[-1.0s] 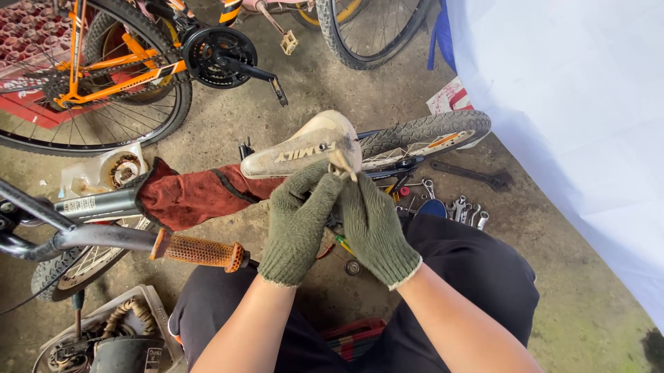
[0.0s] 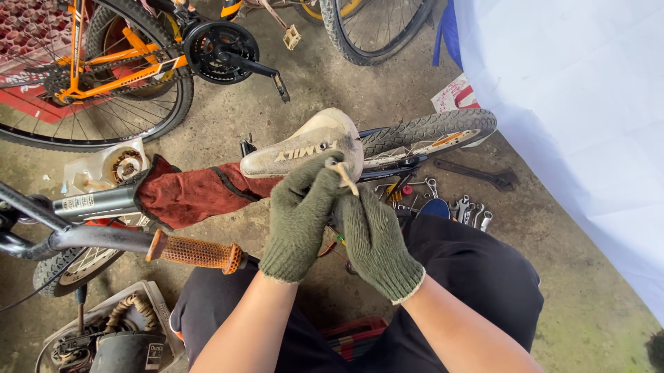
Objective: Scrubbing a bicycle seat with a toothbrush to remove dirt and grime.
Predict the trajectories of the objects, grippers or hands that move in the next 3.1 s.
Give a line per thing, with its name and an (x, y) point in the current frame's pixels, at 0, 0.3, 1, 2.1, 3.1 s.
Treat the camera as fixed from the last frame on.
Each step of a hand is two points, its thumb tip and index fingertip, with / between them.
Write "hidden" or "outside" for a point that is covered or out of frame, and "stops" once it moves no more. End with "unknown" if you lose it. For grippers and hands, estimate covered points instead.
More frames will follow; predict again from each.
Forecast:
beige toothbrush: (347, 178) (347, 180) (355, 166) (356, 167) (388, 232)
small metal nut: (331, 164) (333, 165) (343, 170) (338, 162) hidden
left hand: (337, 168)/(337, 156) (345, 171)/(340, 160) (345, 176)/(350, 163) (346, 154)/(346, 152) (288, 145)/(299, 147)
right hand: (352, 204)/(352, 191) (360, 194)/(354, 185) (356, 187)/(360, 179) (356, 186)/(362, 189) (383, 201)/(394, 214)

